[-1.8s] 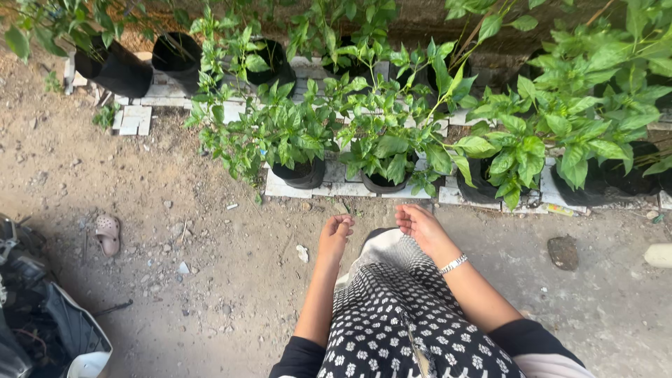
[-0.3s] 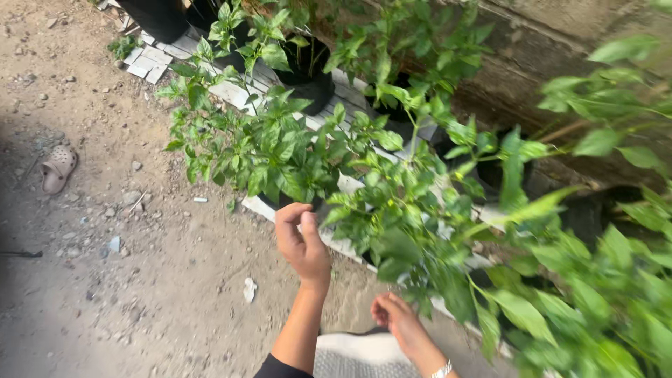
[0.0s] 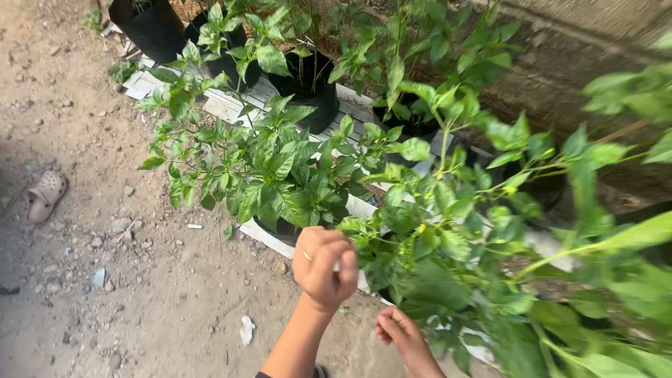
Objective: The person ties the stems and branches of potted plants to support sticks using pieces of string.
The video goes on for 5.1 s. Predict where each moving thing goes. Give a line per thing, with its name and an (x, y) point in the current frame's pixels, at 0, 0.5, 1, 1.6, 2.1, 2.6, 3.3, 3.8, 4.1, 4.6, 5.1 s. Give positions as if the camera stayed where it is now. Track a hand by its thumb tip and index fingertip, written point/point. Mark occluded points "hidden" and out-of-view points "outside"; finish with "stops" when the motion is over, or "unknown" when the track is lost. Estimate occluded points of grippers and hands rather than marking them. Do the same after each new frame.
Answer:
left hand: (350, 243)/(348, 246) (378, 307)/(369, 293) (339, 262)/(347, 259) (480, 262)/(451, 260) (514, 303)/(490, 280) (428, 232)/(426, 226) (425, 210)/(431, 196) (429, 215)/(435, 204) (424, 216)/(433, 204) (440, 212)/(439, 210) (435, 203)/(436, 204)
right hand: (384, 318)/(379, 322) (380, 307)/(382, 305) (378, 305)/(376, 292) (445, 222)/(445, 211) (417, 284)/(422, 259) (449, 205)/(451, 197) (453, 209)/(453, 203) (461, 202)/(452, 191) (462, 207)/(455, 193) (459, 206)/(455, 191) (441, 221)/(446, 192)

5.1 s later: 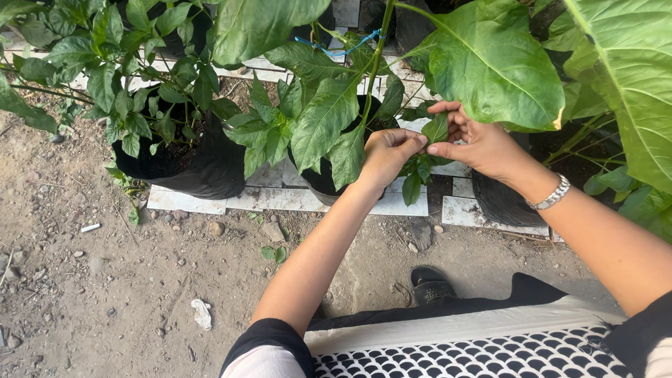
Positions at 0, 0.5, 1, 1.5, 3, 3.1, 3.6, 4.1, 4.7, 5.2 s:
left hand: (422, 139)/(425, 142) (419, 137)/(419, 141) (421, 141)/(420, 144) (417, 140)/(417, 143) (373, 119)/(373, 123) (372, 118)/(371, 121) (374, 124)/(374, 133) (371, 129)/(373, 136) (372, 127)/(370, 133) (381, 128)/(381, 135)
right hand: (432, 152)/(430, 115) (442, 125)/(434, 109) (437, 124)/(433, 113) (428, 142)/(429, 108) (420, 138)/(413, 130) (422, 138)/(414, 131) (423, 127)/(423, 119) (400, 155)/(397, 149) (397, 158)/(398, 152) (401, 163)/(400, 149)

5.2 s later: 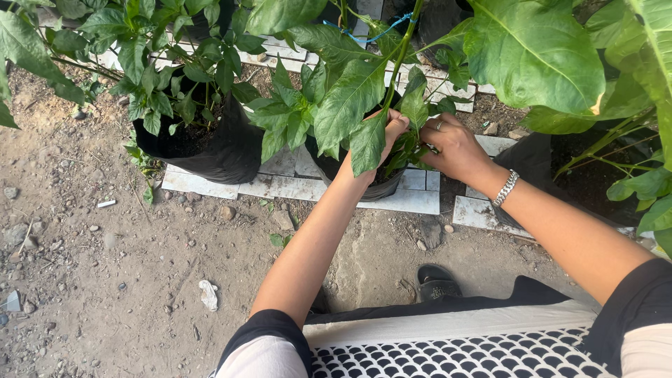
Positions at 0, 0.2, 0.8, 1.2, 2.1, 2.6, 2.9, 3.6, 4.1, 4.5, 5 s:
left hand: (406, 118)/(406, 126) (407, 118)/(407, 127) (409, 120)/(410, 129) (411, 117)/(410, 126) (417, 153)/(412, 146) (420, 148)/(417, 136) (413, 156)/(412, 141) (427, 157)/(417, 142) (418, 147)/(414, 146) (410, 150)/(408, 147) (416, 156)/(412, 148)
right hand: (423, 156)/(424, 142) (425, 153)/(423, 140) (426, 157)/(423, 146) (440, 137)/(433, 134) (432, 143)/(431, 137) (431, 150)/(430, 145) (436, 153)/(431, 145) (432, 156)/(430, 149) (437, 154)/(430, 143) stops

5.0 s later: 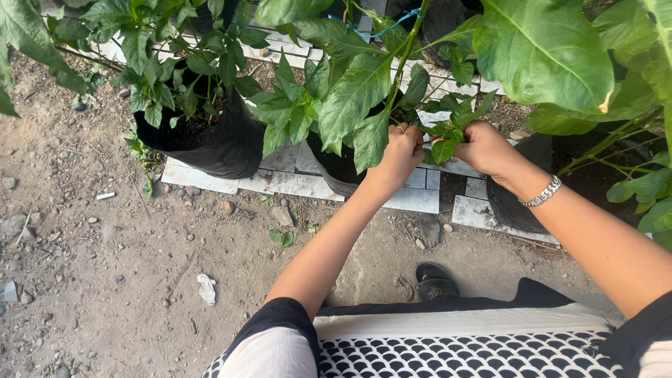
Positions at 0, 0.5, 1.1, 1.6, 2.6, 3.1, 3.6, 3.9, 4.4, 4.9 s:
small bunch of green leaf scraps: hidden hidden hidden hidden hidden hidden (388, 188) (410, 192) (449, 197) (443, 217)
left hand: (418, 151)/(414, 144) (423, 152)/(418, 135) (419, 153)/(417, 139) (419, 147)/(416, 139) (427, 152)/(413, 145) (398, 160)/(396, 156) (375, 153)/(379, 159) (432, 166)/(435, 168) (448, 163)/(443, 158) (409, 176)/(402, 178)
right hand: (439, 148)/(433, 140) (439, 152)/(433, 142) (439, 153)/(432, 145) (440, 160)/(433, 135) (430, 168)/(427, 140) (467, 166)/(452, 132) (429, 149)/(405, 169) (444, 158)/(403, 174) (444, 143)/(425, 156) (422, 197)/(423, 204)

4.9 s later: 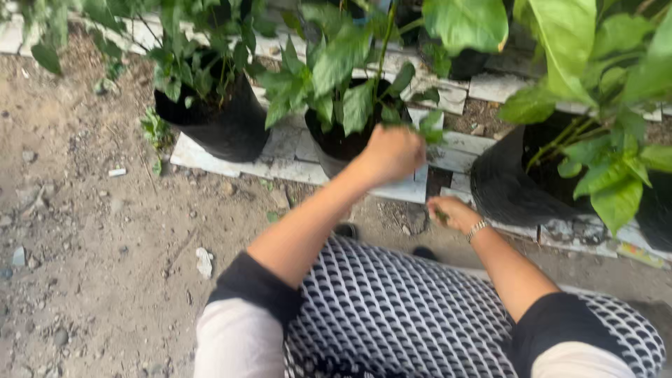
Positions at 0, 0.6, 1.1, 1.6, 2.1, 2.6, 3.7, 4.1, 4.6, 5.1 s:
small bunch of green leaf scraps: (441, 216) (428, 236) stops
left hand: (416, 156)/(410, 158) (372, 152)/(384, 142) (399, 57)/(413, 44) (429, 38)/(420, 11) (412, 29)/(421, 16) (422, 10)/(429, 4) outside outside (397, 22)/(404, 4) (403, 52)/(415, 18)
right hand: (425, 198)/(425, 205) (445, 126)/(440, 123) (425, 78)/(430, 58) (441, 82)/(446, 71) (452, 80)/(450, 83) (464, 83)/(463, 66) (426, 34)/(427, 14) (417, 25)/(418, 13) (422, 50)/(425, 31) (435, 52)/(446, 35)

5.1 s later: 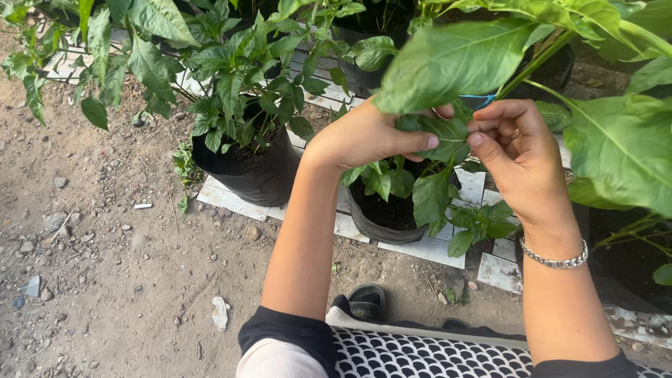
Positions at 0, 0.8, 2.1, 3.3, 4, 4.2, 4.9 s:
left hand: (435, 142)/(448, 100) (431, 139)/(429, 125) (420, 164)/(423, 157) (430, 171)/(425, 161) (430, 172)/(425, 161) (433, 174)/(425, 160) (436, 178)/(440, 167)
right hand: (473, 136)/(486, 117) (471, 140)/(457, 131) (442, 168)/(438, 158) (444, 170)/(444, 161) (444, 176)/(445, 164) (472, 159)/(454, 157) (448, 174)/(455, 164)

